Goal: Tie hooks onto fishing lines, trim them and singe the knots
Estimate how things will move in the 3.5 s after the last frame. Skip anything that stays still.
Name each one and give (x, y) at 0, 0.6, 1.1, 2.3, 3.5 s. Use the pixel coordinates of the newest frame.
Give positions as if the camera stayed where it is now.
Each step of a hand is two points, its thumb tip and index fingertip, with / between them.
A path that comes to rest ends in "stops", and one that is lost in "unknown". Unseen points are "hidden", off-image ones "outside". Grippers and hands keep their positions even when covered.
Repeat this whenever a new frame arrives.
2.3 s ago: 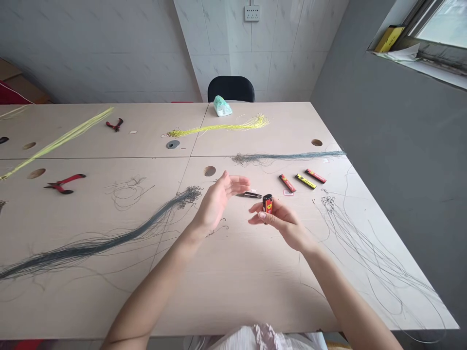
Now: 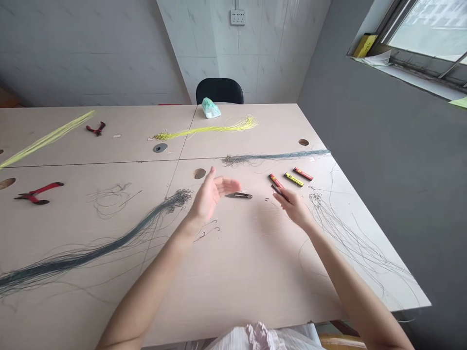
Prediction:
red lighter: (279, 192) (311, 167) (310, 171) stops
red lighter: (276, 181) (276, 181) (276, 181) (256, 194) (253, 196)
left hand: (215, 164)/(239, 185) (239, 184)/(252, 204) (236, 182)/(249, 201) (204, 165)/(221, 182) (96, 142)/(148, 174)
right hand: (271, 194)/(272, 199) (307, 170)/(310, 170) (308, 167)/(309, 168) (254, 180)/(258, 201) (250, 188)/(256, 203)

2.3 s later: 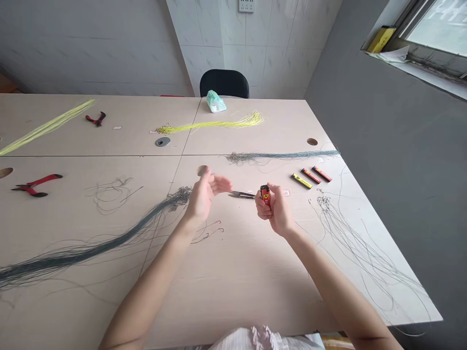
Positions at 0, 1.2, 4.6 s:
red lighter: (266, 197) (263, 198) (283, 185)
left hand: (212, 164)/(228, 182) (92, 137)/(153, 176) (270, 212)/(264, 224)
right hand: (264, 182)/(267, 205) (259, 190)/(265, 206) (315, 217)/(309, 222)

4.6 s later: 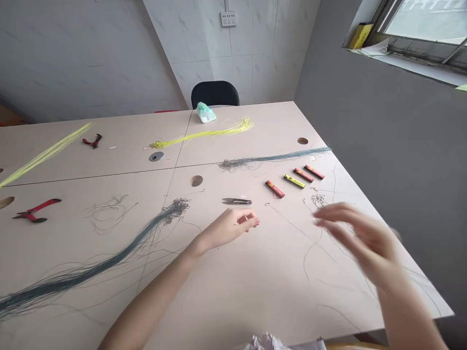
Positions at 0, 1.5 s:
gray fishing line with hook: (310, 238) (270, 209)
left hand: (259, 217)/(256, 229) (271, 203)/(267, 213)
right hand: (302, 217)/(298, 223) (275, 209)/(274, 213)

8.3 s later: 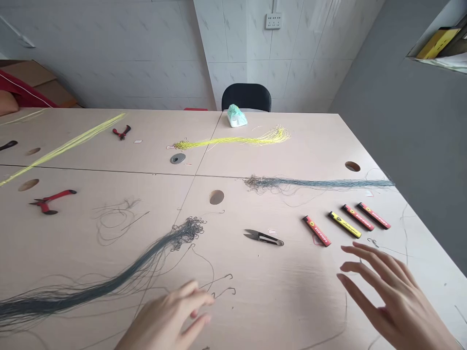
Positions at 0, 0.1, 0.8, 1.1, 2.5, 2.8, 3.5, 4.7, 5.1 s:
gray fishing line with hook: hidden hidden (316, 342) (298, 337) outside outside outside outside outside
right hand: (345, 281)/(342, 272) (340, 294)/(339, 287) unknown

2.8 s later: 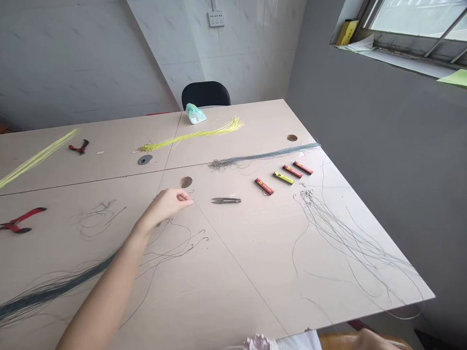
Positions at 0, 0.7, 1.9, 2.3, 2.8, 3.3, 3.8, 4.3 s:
gray fishing line with hook: (244, 272) (255, 265) (269, 270) stops
gray fishing line with hook: hidden hidden (297, 241) (297, 241) (300, 197) (309, 207) (301, 217) (284, 229)
left hand: (192, 204)/(188, 207) (200, 198)/(198, 201) (291, 196)/(291, 196) (293, 195)/(293, 198) (295, 197)/(295, 199) (301, 205)/(303, 212) (295, 225)/(294, 222) (281, 230)/(277, 240)

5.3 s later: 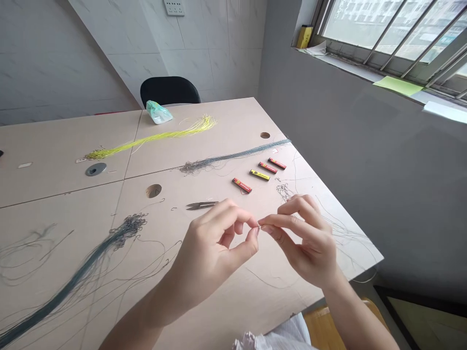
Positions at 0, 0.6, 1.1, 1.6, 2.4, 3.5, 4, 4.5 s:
gray fishing line with hook: (260, 227) (249, 201) (247, 200) (249, 204) (249, 204) (252, 200) (262, 206) (266, 219)
small metal fishing hook: hidden hidden hidden hidden hidden (273, 184) (270, 191) (265, 207)
left hand: (251, 227)/(255, 235) (247, 199)/(243, 207) (244, 198)/(241, 205) (244, 201)/(243, 208) (245, 202)/(244, 208) (250, 198)/(249, 203) (257, 207)/(256, 210) (261, 220)/(259, 225)
right hand: (270, 223)/(258, 227) (283, 178)/(281, 181) (281, 175)/(277, 180) (282, 177)/(274, 174) (286, 180)/(276, 176) (274, 181)/(272, 186) (275, 186)/(279, 192) (271, 205)/(277, 209)

